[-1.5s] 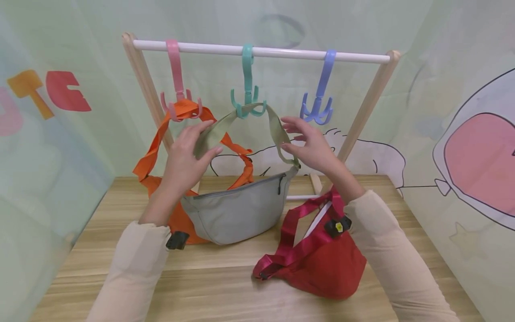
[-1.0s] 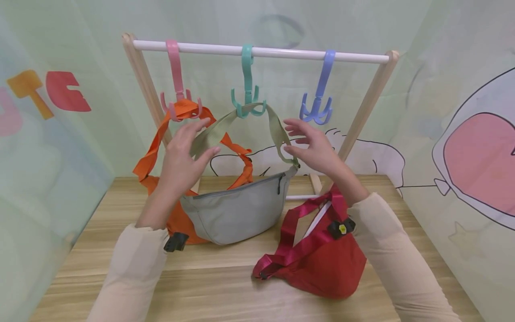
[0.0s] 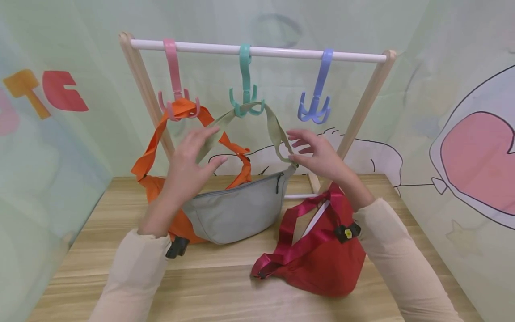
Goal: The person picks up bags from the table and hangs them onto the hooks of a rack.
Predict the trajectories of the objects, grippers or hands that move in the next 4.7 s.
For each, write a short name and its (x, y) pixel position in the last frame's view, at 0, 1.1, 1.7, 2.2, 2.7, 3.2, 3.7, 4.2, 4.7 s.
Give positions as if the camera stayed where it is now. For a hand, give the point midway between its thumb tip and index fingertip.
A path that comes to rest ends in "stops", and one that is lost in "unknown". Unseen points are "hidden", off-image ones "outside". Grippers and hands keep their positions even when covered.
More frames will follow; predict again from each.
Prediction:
left hand: (216, 144) (230, 163) (237, 177) (242, 189) (246, 196) (252, 208) (259, 222) (263, 232) (268, 236)
right hand: (278, 146) (280, 160) (279, 174) (280, 183) (281, 191) (280, 200) (279, 213) (280, 220) (277, 225)

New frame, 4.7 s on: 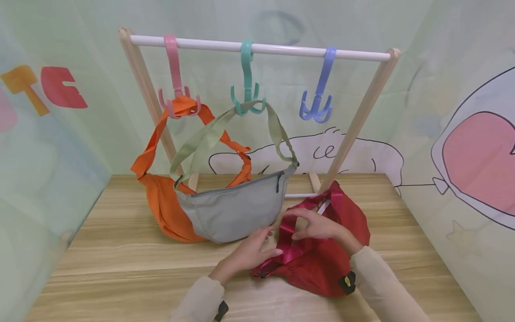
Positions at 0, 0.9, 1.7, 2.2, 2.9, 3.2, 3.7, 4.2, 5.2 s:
left hand: (268, 236) (273, 243) (273, 247) (273, 248) (275, 249) (276, 249) stops
right hand: (278, 224) (280, 233) (280, 229) (280, 232) (290, 239) (293, 240) (291, 238) (288, 239) (286, 242)

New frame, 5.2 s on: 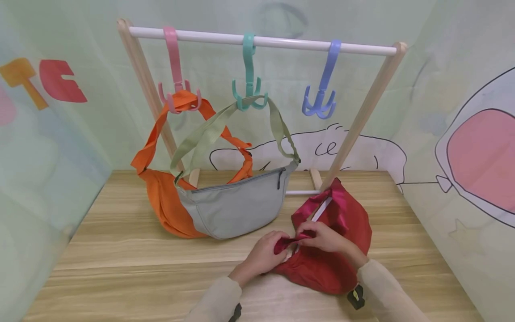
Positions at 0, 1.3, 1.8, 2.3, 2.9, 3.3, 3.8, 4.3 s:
left hand: (278, 242) (273, 241) (268, 237) (263, 237) stops
right hand: (287, 239) (291, 229) (290, 232) (288, 230) (289, 229) (290, 231) (293, 236) (294, 238)

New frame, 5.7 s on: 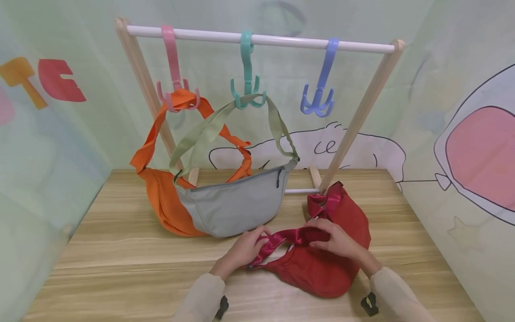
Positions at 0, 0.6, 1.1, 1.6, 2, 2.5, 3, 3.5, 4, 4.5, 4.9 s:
left hand: (259, 236) (258, 234) (258, 234) (268, 236) (272, 239) (271, 240) (272, 239) (276, 234) (282, 230) (280, 230) (279, 227)
right hand: (297, 234) (300, 229) (299, 235) (298, 237) (299, 237) (299, 238) (304, 237) (303, 234) (300, 229) (301, 226) (304, 224)

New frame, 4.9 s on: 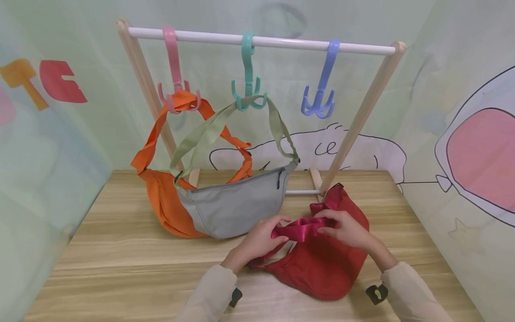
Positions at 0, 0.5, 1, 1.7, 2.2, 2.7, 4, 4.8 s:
left hand: (279, 229) (276, 223) (274, 218) (273, 215) (274, 216) (274, 215) (271, 212) (265, 211)
right hand: (305, 225) (307, 223) (308, 219) (312, 217) (313, 214) (318, 214) (325, 218) (330, 217)

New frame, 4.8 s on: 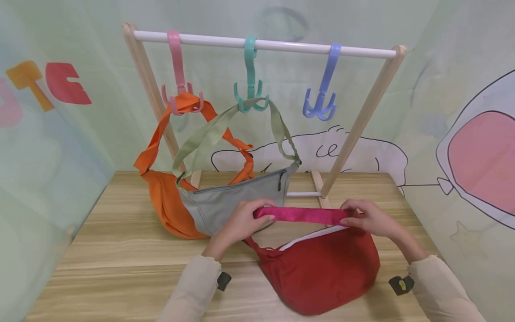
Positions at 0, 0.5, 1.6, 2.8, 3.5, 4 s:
left hand: (266, 212) (264, 209) (266, 189) (263, 184) stops
right hand: (331, 218) (330, 211) (336, 188) (336, 190) (340, 187) (342, 185)

